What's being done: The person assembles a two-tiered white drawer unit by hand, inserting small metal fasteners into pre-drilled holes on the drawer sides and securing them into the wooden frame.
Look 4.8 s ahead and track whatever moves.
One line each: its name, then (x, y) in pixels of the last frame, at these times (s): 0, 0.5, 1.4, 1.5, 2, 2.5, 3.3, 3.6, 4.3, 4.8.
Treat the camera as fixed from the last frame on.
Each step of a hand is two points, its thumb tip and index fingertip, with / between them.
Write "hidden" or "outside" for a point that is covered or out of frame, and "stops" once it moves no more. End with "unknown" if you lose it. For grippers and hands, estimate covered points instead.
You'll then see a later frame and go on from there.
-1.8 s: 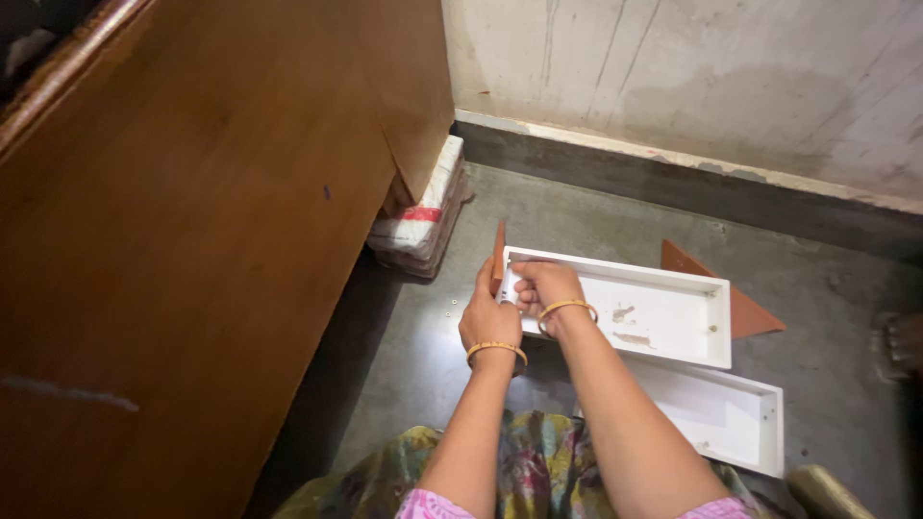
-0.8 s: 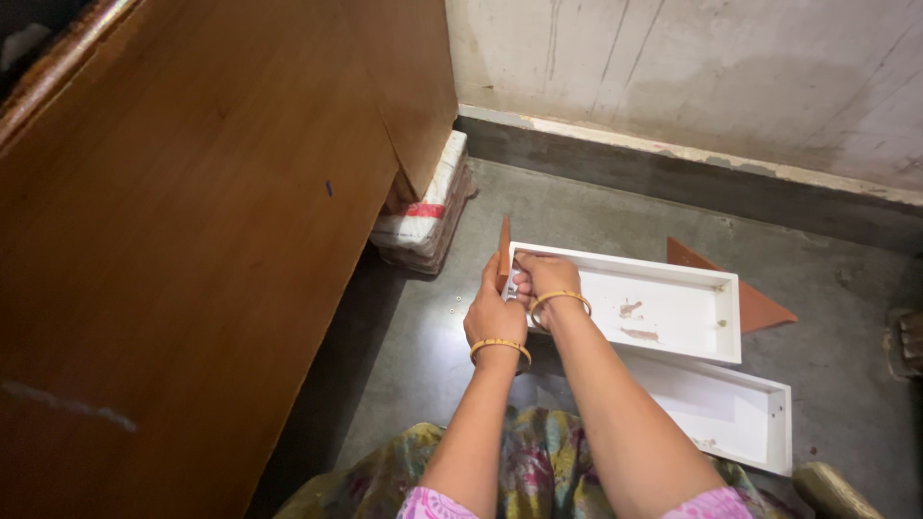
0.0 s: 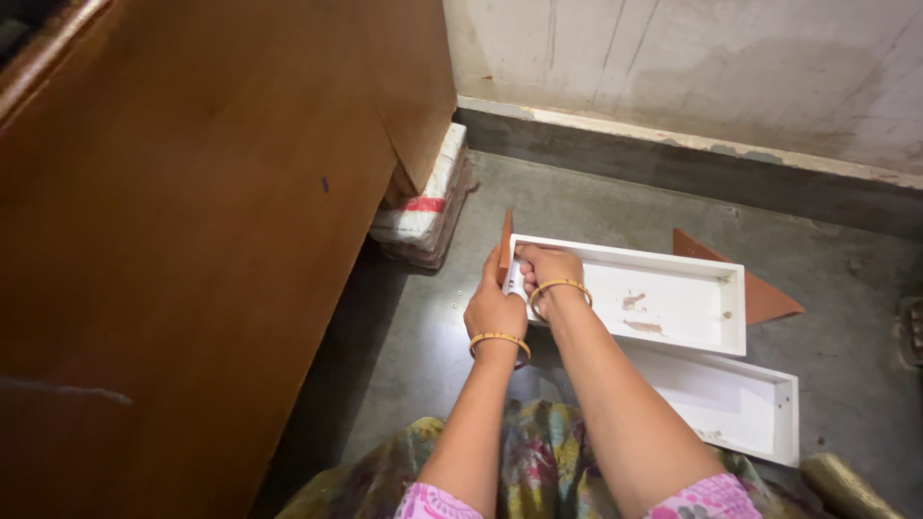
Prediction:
white tray with brown wooden side frames: (632, 296) (621, 276) stops
left hand: (508, 299)/(496, 245) (499, 261)/(483, 235) stops
right hand: (517, 248)/(521, 251) (531, 258)/(521, 269) (486, 295)/(488, 281) (489, 294)/(490, 282) (488, 369)/(483, 366) (506, 256)/(510, 250) (503, 252)/(508, 250) (504, 259)/(504, 252) (519, 258)/(513, 254) (525, 263)/(513, 256)

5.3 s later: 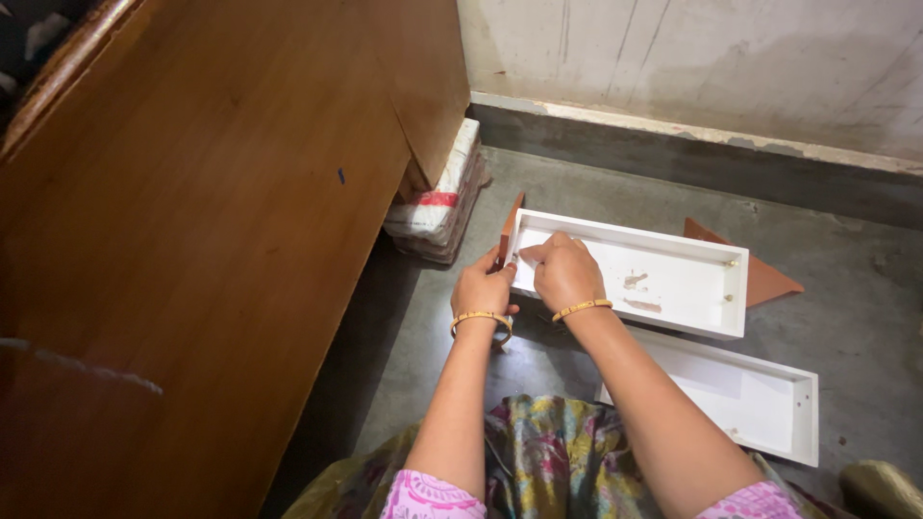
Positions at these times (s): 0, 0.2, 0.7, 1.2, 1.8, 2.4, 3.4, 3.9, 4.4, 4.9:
left hand: (512, 266)/(501, 245) (512, 266)/(501, 245) (511, 265)/(500, 244) (510, 266)/(500, 243) (510, 266)/(501, 246) (510, 266)/(500, 246) (510, 267)/(501, 248) (510, 265)/(504, 249) (510, 268)/(500, 249) (531, 275)/(491, 289)
right hand: (543, 264)/(523, 252) (547, 267)/(523, 255) (549, 265)/(523, 256) (550, 266)/(523, 254) (543, 264)/(521, 251) (545, 262)/(521, 252) (522, 255)/(520, 251) (519, 262)/(519, 257) (520, 251)/(520, 252) (716, 220)/(735, 181)

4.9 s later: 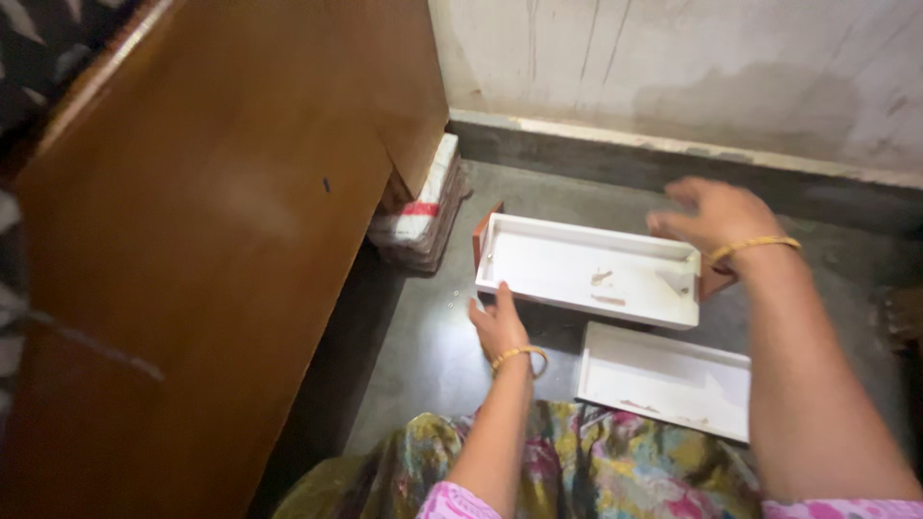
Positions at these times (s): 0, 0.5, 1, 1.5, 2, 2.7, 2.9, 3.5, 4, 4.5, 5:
white tray with brown wooden side frames: (588, 270) (585, 241) (597, 226) (605, 216) (616, 194) (596, 211) stops
white rectangular tray: (675, 383) (675, 383) (675, 383) (675, 383) (675, 383) (675, 383) (663, 407) (637, 371) (608, 339) (608, 328) (600, 329)
left hand: (503, 283)/(468, 298) (565, 253)/(544, 238) (578, 260)/(575, 230) (514, 213)/(543, 219) (503, 277)/(498, 263) (541, 346)/(538, 345) (584, 405)/(560, 393) (541, 391)/(522, 366) (534, 351)/(507, 336) (541, 346)/(510, 322) (523, 329)/(494, 328)
right hand: (664, 227)/(679, 193) (689, 278)/(675, 282) (609, 322)/(616, 299) (560, 362)/(562, 348) (502, 278)/(512, 282) (617, 386)/(619, 381) (693, 467)/(672, 443) (701, 421)/(674, 404) (701, 351)/(711, 322) (683, 312)/(698, 296) (685, 316)/(697, 301)

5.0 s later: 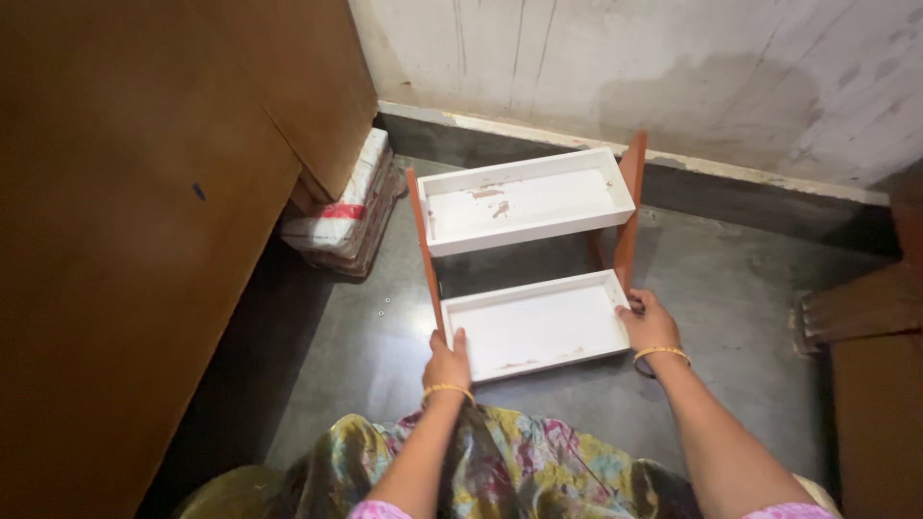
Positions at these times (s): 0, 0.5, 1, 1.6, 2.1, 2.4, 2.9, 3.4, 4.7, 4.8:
white tray with brown wooden side frames: (525, 200) (521, 205) (533, 184) stops
white rectangular tray: (537, 326) (515, 327) (521, 304) (513, 294) (518, 295) stops
left hand: (461, 329)/(434, 329) (417, 299)/(409, 309) (438, 288)/(436, 276) (461, 293)/(435, 301) (476, 298)/(466, 303) (472, 301)/(461, 307) (475, 304)/(464, 310) (480, 309)/(467, 313) stops
right hand: (620, 308)/(631, 293) (597, 337)/(613, 330) (604, 310)/(622, 304) (478, 352)/(482, 345) (500, 362)/(501, 355) (606, 352)/(599, 352) (630, 292)/(628, 289) (628, 288)/(630, 283) (624, 295)/(632, 276) (615, 299)/(629, 276)

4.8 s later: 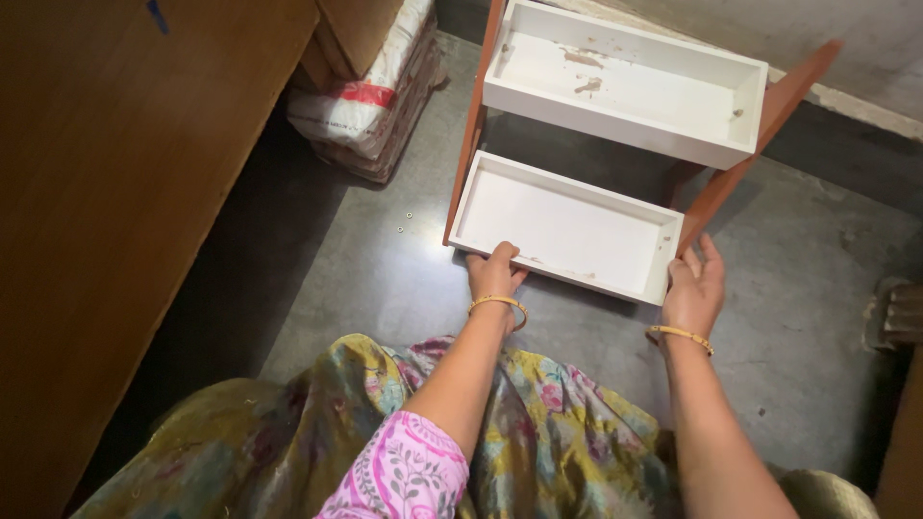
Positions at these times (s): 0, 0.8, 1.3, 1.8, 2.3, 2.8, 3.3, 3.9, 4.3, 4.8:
white rectangular tray: (567, 228) (563, 232) (570, 229) (569, 234) (572, 237) (569, 244) (584, 243) stops
small metal screw: hidden hidden hidden hidden (541, 244) (528, 243) (509, 226) (446, 188) (449, 190) (456, 190)
left hand: (513, 246)/(498, 244) (510, 250)/(500, 245) (518, 246)/(505, 238) (516, 254)/(506, 247) (518, 257)/(517, 254) (525, 253)/(521, 269) (504, 228)/(510, 222) (439, 187)/(436, 181) (444, 189)/(445, 182) (448, 190)/(450, 185)
right hand: (677, 258)/(701, 234) (513, 311)/(516, 301) (533, 294)/(541, 291) (542, 316)/(541, 308) (548, 247)/(541, 240) (539, 243)/(537, 236) (518, 231)/(515, 229) (455, 266)/(478, 241) (480, 269)/(471, 263) (472, 265)/(470, 258)

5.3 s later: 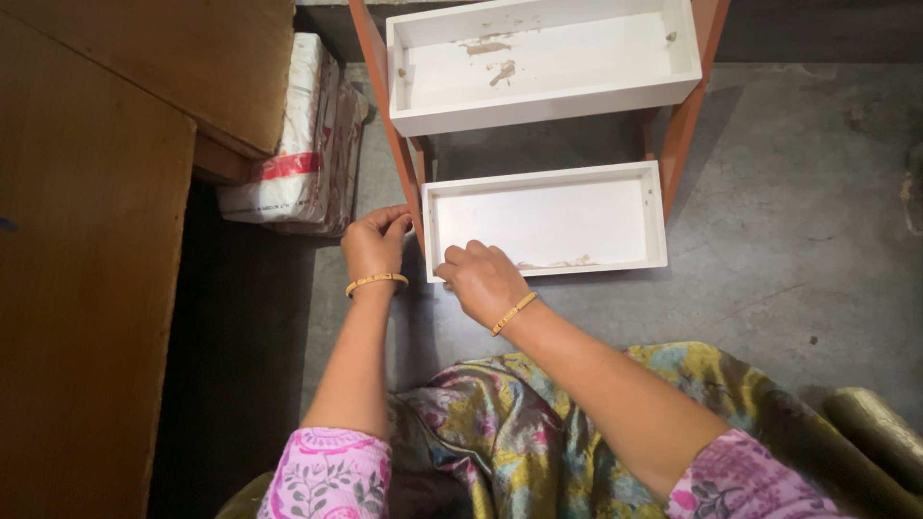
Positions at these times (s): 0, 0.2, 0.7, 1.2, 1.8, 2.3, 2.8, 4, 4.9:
white rectangular tray: (545, 222) (544, 222) (544, 222) (542, 221) (538, 221) (538, 221) (538, 221) (538, 221) (526, 222)
small metal screw: (410, 215) (409, 219) (421, 218) (433, 218) hidden hidden hidden hidden hidden
small metal screw: hidden hidden hidden hidden hidden hidden (518, 288) (561, 187) hidden
left hand: (404, 218)/(405, 209) (404, 216)/(406, 207) (407, 217)/(406, 206) (436, 233)/(404, 202) (449, 271)/(417, 260) (497, 316)/(492, 302) (480, 316)/(477, 304) (549, 183)/(553, 175) (609, 213)/(608, 206)
right hand: (449, 286)/(445, 281) (448, 287)/(445, 282) (446, 289)/(442, 284) (461, 281)/(456, 278) (539, 263)/(538, 253) (617, 264)/(614, 255) (521, 296)/(516, 284) (570, 198)/(562, 184) (635, 214)/(658, 192)

